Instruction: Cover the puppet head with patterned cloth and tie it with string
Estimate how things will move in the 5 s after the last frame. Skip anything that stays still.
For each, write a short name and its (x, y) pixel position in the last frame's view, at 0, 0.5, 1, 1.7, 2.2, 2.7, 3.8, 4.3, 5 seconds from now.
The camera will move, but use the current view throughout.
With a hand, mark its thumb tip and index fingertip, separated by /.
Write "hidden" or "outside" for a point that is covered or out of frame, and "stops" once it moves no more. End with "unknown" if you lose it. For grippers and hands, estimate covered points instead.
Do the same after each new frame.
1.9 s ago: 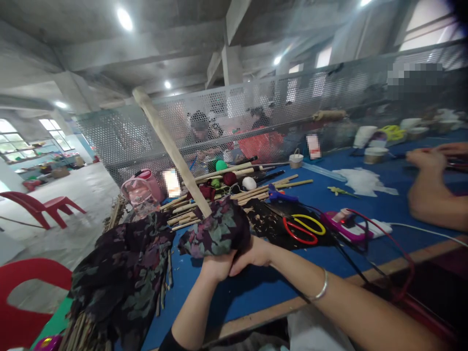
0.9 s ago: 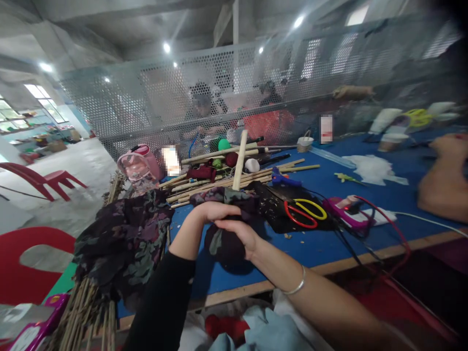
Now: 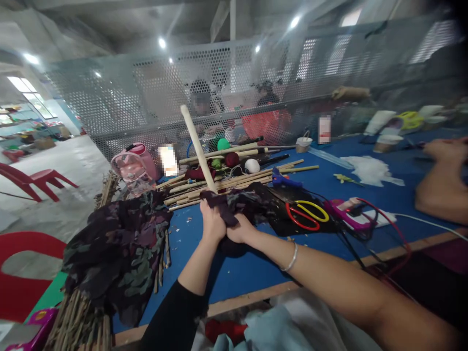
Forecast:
wooden stick puppet with patterned cloth head: (225, 212) (230, 206) (238, 223) (243, 225) (234, 214) (238, 219) (207, 212) (142, 213) (146, 214)
left hand: (219, 198)/(217, 189) (233, 230)/(216, 219) (241, 262)/(235, 235) (252, 250)/(254, 234) (246, 255)/(245, 230) (255, 251)/(255, 234) (229, 220)/(227, 217) (161, 197)/(170, 197) (156, 201)/(161, 201)
right hand: (216, 226)/(217, 224) (220, 211)/(219, 216) (228, 235)/(226, 237) (233, 238)/(225, 228) (223, 228)/(218, 220) (229, 232)/(218, 223) (199, 231)/(212, 224) (226, 232)/(223, 229) (214, 163)/(217, 165)

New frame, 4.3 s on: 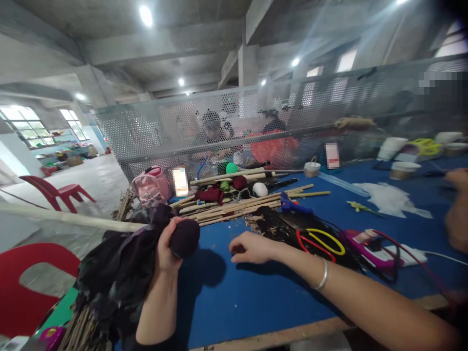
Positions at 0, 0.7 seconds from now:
right hand: (233, 259)/(231, 256) (222, 186)/(226, 188)

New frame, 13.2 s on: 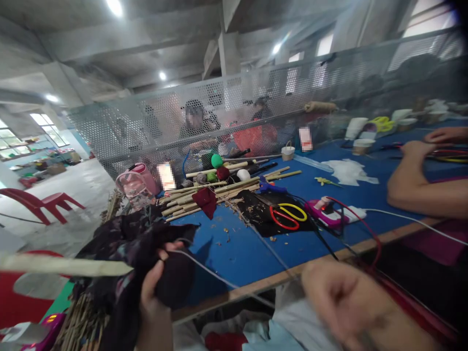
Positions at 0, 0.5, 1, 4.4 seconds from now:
wooden stick puppet with patterned cloth head: (150, 265) (172, 252) (190, 242) (217, 216)
gray string: (238, 288) (228, 272) (220, 260) (257, 241)
right hand: (336, 317)/(320, 329) (236, 251)/(239, 255) (208, 215)/(202, 238) (207, 227)/(197, 236)

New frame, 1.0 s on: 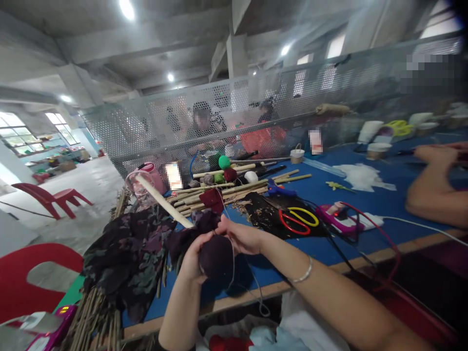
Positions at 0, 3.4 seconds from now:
wooden stick puppet with patterned cloth head: (201, 242) (229, 217)
gray string: (233, 261) (274, 244)
left hand: (213, 232)/(218, 232) (196, 192)/(189, 187)
right hand: (220, 216)/(213, 239) (218, 228)/(209, 237)

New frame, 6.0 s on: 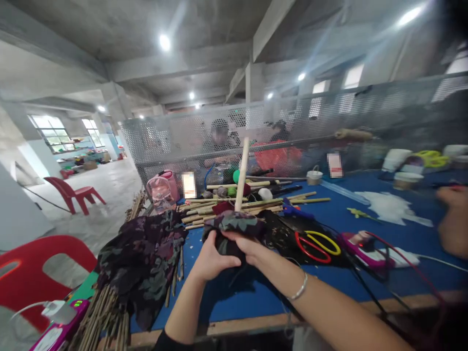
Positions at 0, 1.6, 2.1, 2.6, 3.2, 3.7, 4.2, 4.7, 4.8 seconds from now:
wooden stick puppet with patterned cloth head: (234, 232) (232, 236) (219, 238) (200, 242) (208, 257) (212, 264) (189, 255) (219, 255) (217, 258)
gray string: (292, 263) (292, 263) (292, 263) (292, 263) (292, 263) (292, 263) (250, 265) (254, 253) (248, 248)
right hand: (221, 230)/(221, 233) (227, 246)/(219, 240) unknown

